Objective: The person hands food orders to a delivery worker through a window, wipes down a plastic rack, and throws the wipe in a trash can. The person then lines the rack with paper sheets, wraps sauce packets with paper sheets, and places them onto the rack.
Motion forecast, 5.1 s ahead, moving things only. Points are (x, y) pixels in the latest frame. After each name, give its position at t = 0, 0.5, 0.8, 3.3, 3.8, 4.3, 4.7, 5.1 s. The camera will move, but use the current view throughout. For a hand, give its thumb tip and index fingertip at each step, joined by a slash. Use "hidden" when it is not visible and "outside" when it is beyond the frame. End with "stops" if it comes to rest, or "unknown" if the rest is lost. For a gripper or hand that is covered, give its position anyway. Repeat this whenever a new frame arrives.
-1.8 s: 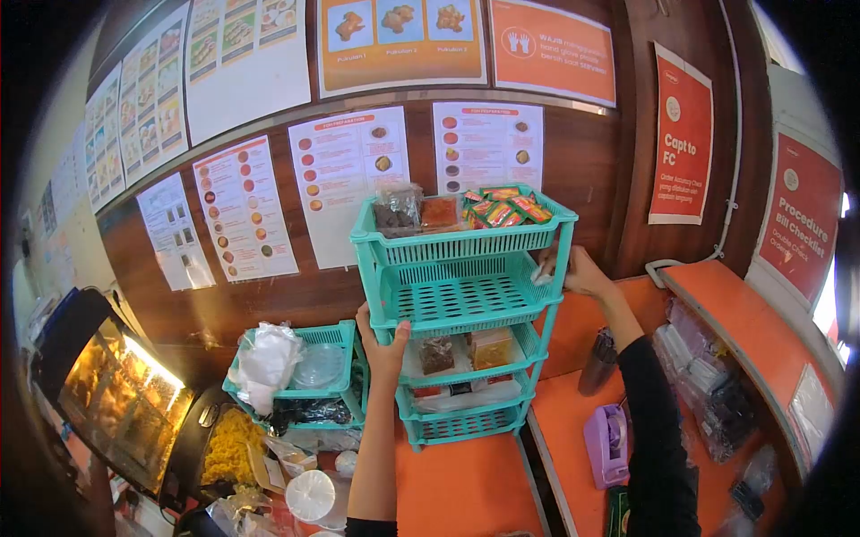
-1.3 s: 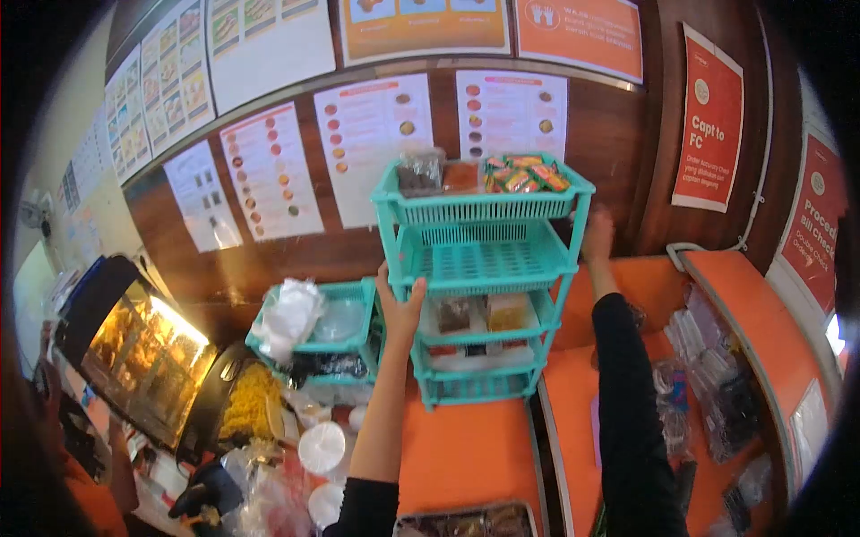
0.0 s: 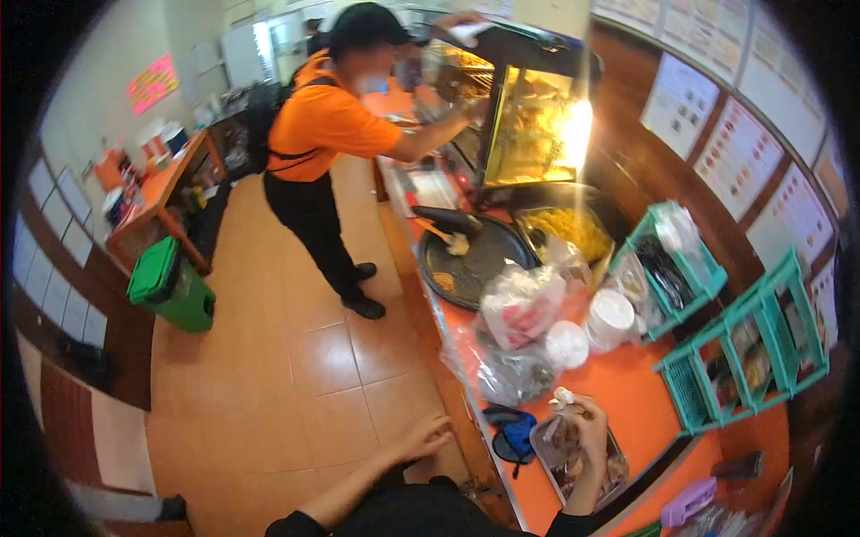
crumpled white wipe: (563, 399) (271, 333) (214, 300) hidden hidden hidden hidden hidden
left hand: (450, 437)/(453, 431) (247, 394)/(249, 390) (195, 363)/(199, 361) (176, 265)/(180, 266) unknown
right hand: (567, 411)/(569, 397) (277, 336)/(275, 330) (217, 296)/(213, 296) (195, 352)/(198, 355) unknown

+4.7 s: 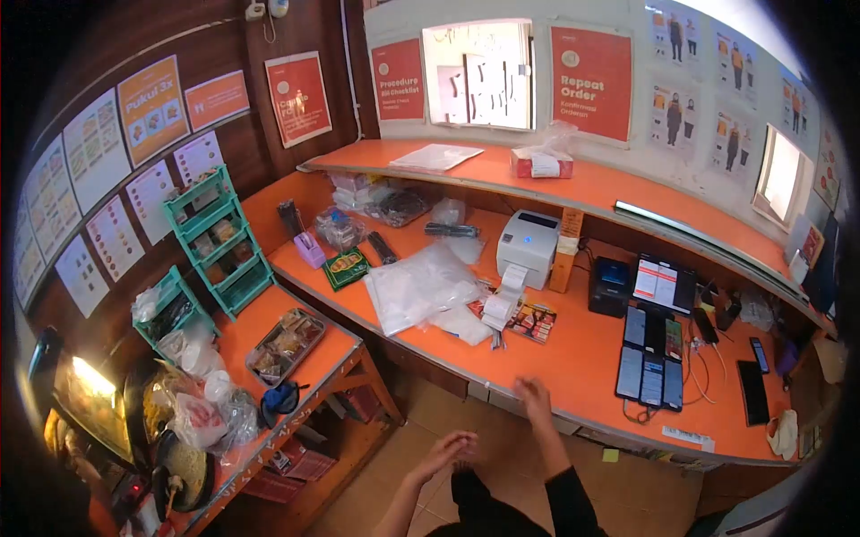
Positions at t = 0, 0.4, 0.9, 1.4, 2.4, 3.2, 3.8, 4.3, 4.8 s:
long printed receipt strip: (503, 303) (497, 296) (463, 300) (445, 350) (432, 269) (433, 284) (409, 307) hidden hidden
stack of white plastic bags: (421, 287) (421, 287) (421, 287) (421, 287) (400, 275) (401, 284) stops
left hand: (465, 438)/(473, 433) (390, 364)/(398, 361) (451, 299)/(483, 313) (431, 393)/(445, 398) (318, 302)/(326, 303) (371, 311)/(380, 311) (315, 382)/(324, 381) (268, 458)/(270, 454) (197, 443)/(196, 440)
right hand: (517, 378)/(516, 376) (483, 321)/(500, 307) (455, 330)/(456, 316) (417, 420)/(429, 408) (358, 238)/(360, 242) (466, 292)/(472, 293) (340, 311)/(340, 314) (216, 369)/(212, 373) (182, 397)/(179, 396)

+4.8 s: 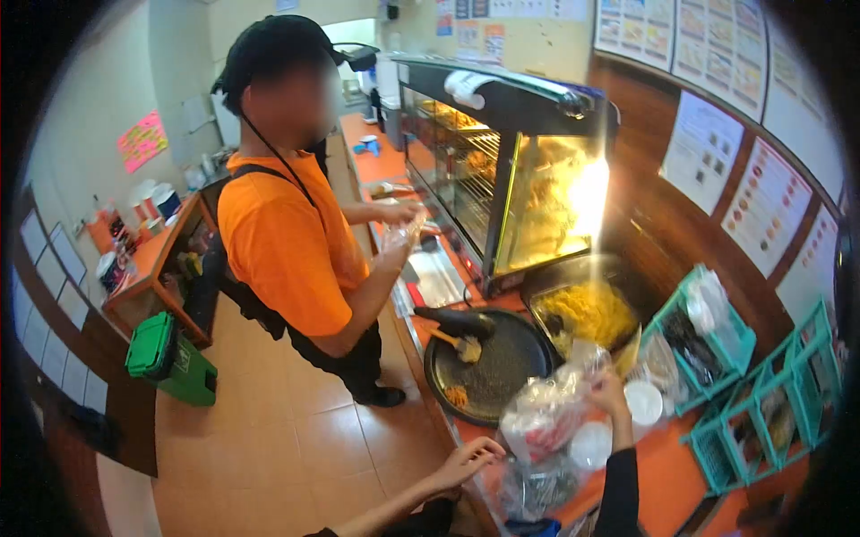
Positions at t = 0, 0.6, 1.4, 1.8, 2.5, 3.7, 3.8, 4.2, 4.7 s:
white paper sheet: hidden hidden (631, 522) outside (626, 536) (659, 527) (658, 525) (628, 532) (611, 528)
white paper sheet: hidden hidden (632, 524) outside (613, 536) outside outside outside outside
folded white paper sheets: hidden hidden (636, 534) outside outside outside outside outside outside
left hand: (492, 453)/(500, 449) (562, 445)/(562, 438) (639, 528)/(645, 482) outside/(620, 532) (621, 536)/(617, 527) outside outside/(602, 534) (621, 533)/(618, 534) (589, 533)/outside
right hand: (586, 385)/(590, 379) (597, 393)/(595, 391) (664, 493)/(668, 490) (647, 526)/(653, 523) outside outside (662, 536)/(663, 536) outside outside

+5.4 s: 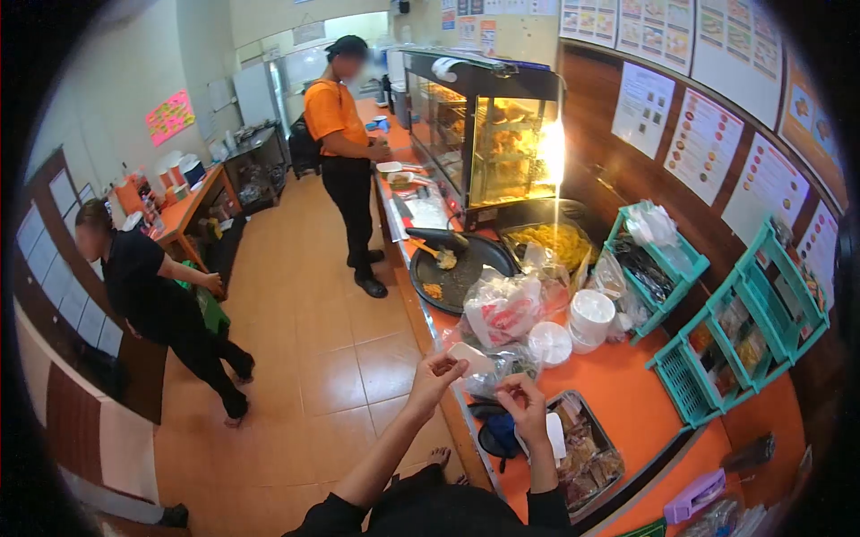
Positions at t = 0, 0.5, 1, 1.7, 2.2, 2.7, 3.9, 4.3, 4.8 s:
white paper sheet: (472, 362) (485, 376) (525, 367) (569, 389) (593, 399) (617, 416) (657, 434) (703, 392) (768, 327)
left hand: (463, 359)/(463, 363) (468, 380)/(465, 384) (507, 389)/(508, 381) (563, 393)/(563, 392) (581, 405)/(580, 403) (606, 419)/(605, 417) (683, 415)/(690, 424) (743, 361)/(755, 358) (747, 291)/(766, 278)
right hand: (503, 392)/(501, 390) (469, 391)/(476, 383) (508, 390)/(516, 388) (574, 403)/(578, 403) (601, 408)/(607, 410) (622, 419)/(622, 421) (686, 441)/(683, 433) (666, 444)/(668, 438) (791, 360)/(794, 357)

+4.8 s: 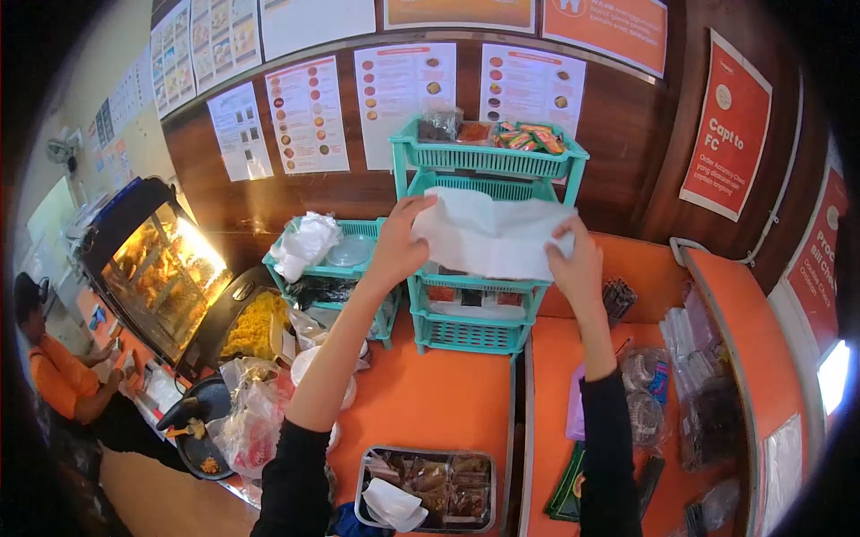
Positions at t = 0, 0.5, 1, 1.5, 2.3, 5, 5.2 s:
white paper sheet: (492, 235) (487, 200) (487, 209) (489, 205) (498, 206) stops
white paper sheet: (392, 503) (392, 503) (392, 503) (392, 503) (386, 497) (276, 489) (265, 492)
left hand: (421, 237)/(436, 199) (449, 197)/(445, 177) (458, 209)/(447, 191) (482, 228)/(458, 211) (358, 485)/(358, 481) (277, 532)/(275, 526) (255, 531)/(256, 526)
right hand: (556, 242)/(558, 235) (527, 197)/(524, 183) (513, 207)/(520, 194) (494, 220)/(511, 213) (386, 510)/(391, 501) (281, 528)/(278, 519) (267, 518)/(266, 516)

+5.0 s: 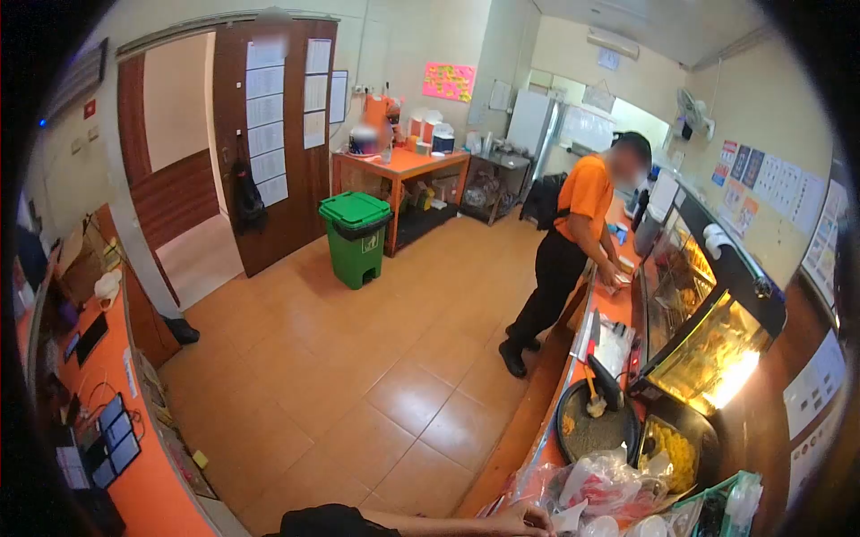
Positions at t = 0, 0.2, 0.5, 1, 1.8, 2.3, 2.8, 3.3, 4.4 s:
white paper sheet: (568, 518) (581, 512) (601, 500) outside hidden hidden hidden hidden hidden
left hand: (546, 534)/(547, 528) (551, 515)/(553, 513) (575, 518)/(578, 515) outside unknown
right hand: (537, 526)/(547, 524) (556, 521)/(560, 522) (591, 526)/(594, 525) outside unknown

